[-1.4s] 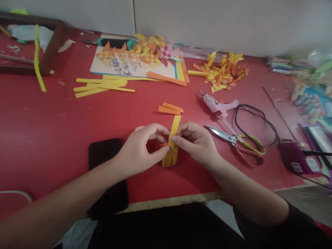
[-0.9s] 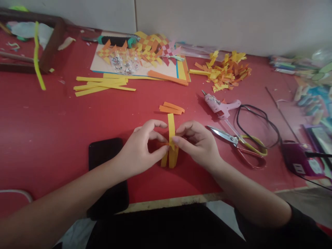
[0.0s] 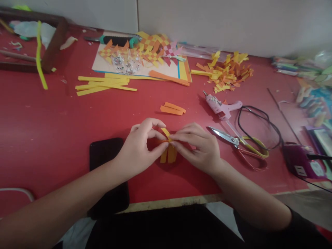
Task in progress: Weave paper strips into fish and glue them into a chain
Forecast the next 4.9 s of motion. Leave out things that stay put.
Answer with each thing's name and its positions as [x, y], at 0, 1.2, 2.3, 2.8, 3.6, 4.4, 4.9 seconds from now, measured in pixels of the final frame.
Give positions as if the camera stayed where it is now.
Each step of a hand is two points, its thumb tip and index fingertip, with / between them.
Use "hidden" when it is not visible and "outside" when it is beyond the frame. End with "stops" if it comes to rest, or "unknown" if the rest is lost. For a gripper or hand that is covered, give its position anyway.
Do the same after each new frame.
yellow paper strip: [170, 140] [174, 142] [173, 154] [175, 144] [172, 143] [173, 146] [174, 148]
left hand: [164, 142]/[162, 130] [172, 147]/[170, 151] [169, 139]/[162, 118] [172, 146]/[167, 130] [166, 148]/[169, 134] [169, 153]/[175, 142] [170, 153]/[174, 142]
right hand: [173, 141]/[169, 140] [178, 142]/[174, 136] [173, 156]/[181, 149] [181, 139]/[188, 130] [177, 144]/[177, 147] [179, 147]/[178, 152] [179, 147]/[176, 151]

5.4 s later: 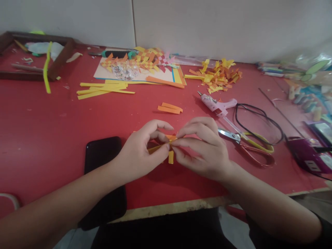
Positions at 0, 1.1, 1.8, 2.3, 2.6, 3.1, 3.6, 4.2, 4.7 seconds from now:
yellow paper strip: [170, 144] [171, 145] [172, 138] [168, 132] [165, 130] [159, 122] [159, 121] [162, 130] [174, 128]
left hand: [167, 146]/[169, 132] [170, 150]/[172, 134] [169, 141]/[167, 132] [166, 136]/[165, 127] [163, 133]/[162, 127] [158, 127]/[162, 126] [160, 126]/[161, 123] [164, 133]/[164, 126] [166, 134]/[159, 122]
right hand: [175, 143]/[174, 146] [176, 142]/[175, 147] [192, 128]/[189, 131] [192, 121]/[184, 121] [187, 120]/[184, 122] [182, 122]/[181, 127] [185, 122]/[186, 127] [214, 62]/[208, 62] [173, 121]/[178, 126]

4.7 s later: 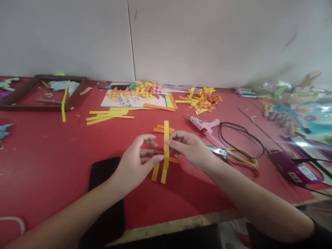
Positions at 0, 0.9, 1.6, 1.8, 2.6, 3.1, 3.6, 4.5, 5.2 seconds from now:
yellow paper strip: [167, 147] [163, 154] [159, 156] stops
left hand: [160, 154]/[154, 143] [158, 169]/[156, 165] [154, 171]/[159, 166] [154, 171]/[158, 166] [158, 172]/[159, 166] [159, 170]/[160, 165] [161, 171]/[161, 165] [160, 169]/[161, 164] [158, 170]/[160, 167]
right hand: [165, 143]/[170, 146] [166, 153]/[169, 150] [164, 160]/[159, 158] [165, 160]/[161, 158] [165, 160]/[159, 158] [165, 160]/[159, 158] [166, 158]/[160, 157] [167, 159]/[160, 157] [166, 160]/[156, 155]

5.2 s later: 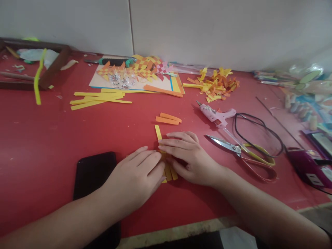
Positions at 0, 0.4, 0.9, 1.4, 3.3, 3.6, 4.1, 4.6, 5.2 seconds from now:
yellow paper strip: [162, 151] [162, 152] [163, 151] [164, 153] [166, 171] [165, 171] [166, 172] [165, 174] [163, 151]
pink hot glue gun: [214, 116] [214, 116] [214, 116] [214, 116] [197, 142] [193, 142] [192, 142] [185, 139] [217, 124]
left hand: [160, 169]/[162, 165] [160, 169]/[163, 165] [158, 170]/[162, 167] [158, 169]/[160, 170] [157, 172]/[164, 168] [154, 171]/[164, 168] [156, 171]/[165, 166] [157, 172]/[164, 166] [161, 171]/[163, 165]
right hand: [171, 156]/[159, 150] [170, 157]/[159, 152] [171, 153]/[161, 145] [171, 155]/[160, 150] [202, 146]/[207, 149] [200, 146]/[211, 145] [202, 144]/[212, 143] [197, 140]/[204, 140] [235, 124]/[220, 123]

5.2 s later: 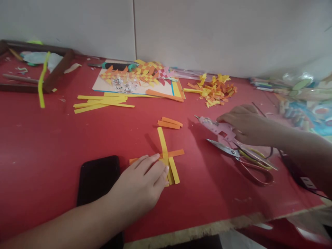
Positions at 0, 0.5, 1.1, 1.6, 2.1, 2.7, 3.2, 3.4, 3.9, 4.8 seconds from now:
left hand: [164, 175]/[166, 169] [164, 175]/[166, 169] [162, 174]/[164, 172] [163, 173]/[164, 169] [161, 174]/[165, 170] [166, 176]/[164, 165] [167, 175]/[165, 161] [167, 176]/[165, 164] [165, 175]/[164, 168] [166, 173]/[163, 169]
right hand: [233, 128]/[219, 128] [217, 128]/[207, 126] [173, 161]/[165, 157] [172, 163]/[166, 159] [172, 163]/[164, 157] [172, 162]/[165, 157] [172, 162]/[165, 158] [173, 162]/[165, 156] [171, 166]/[165, 158] [173, 164]/[168, 157]

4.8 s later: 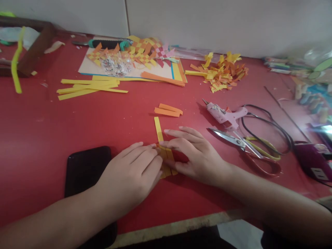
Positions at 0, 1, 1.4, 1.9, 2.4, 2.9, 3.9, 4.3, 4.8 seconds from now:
yellow paper strip: [162, 145] [162, 145] [162, 146] [164, 148] [172, 145] [172, 151] [186, 195] [185, 195] [184, 187]
orange paper strip with folded yellow strips attached: [164, 154] [164, 154] [164, 153] [164, 157] [171, 156] [170, 159] [182, 181] [179, 181] [177, 178]
left hand: [162, 165]/[159, 161] [160, 165]/[160, 159] [160, 166]/[162, 157] [159, 156]/[157, 141] [170, 152]/[161, 154] [167, 158]/[166, 160] [166, 163]/[167, 180] [175, 177]/[169, 183] [174, 175]/[173, 177]
right hand: [170, 155]/[165, 148] [180, 151]/[169, 149] [176, 142]/[175, 143] [173, 148]/[176, 150] [180, 150]/[185, 150] [178, 157]/[172, 157] [179, 168]/[184, 170] [175, 172]/[176, 169] [175, 171]/[179, 170]

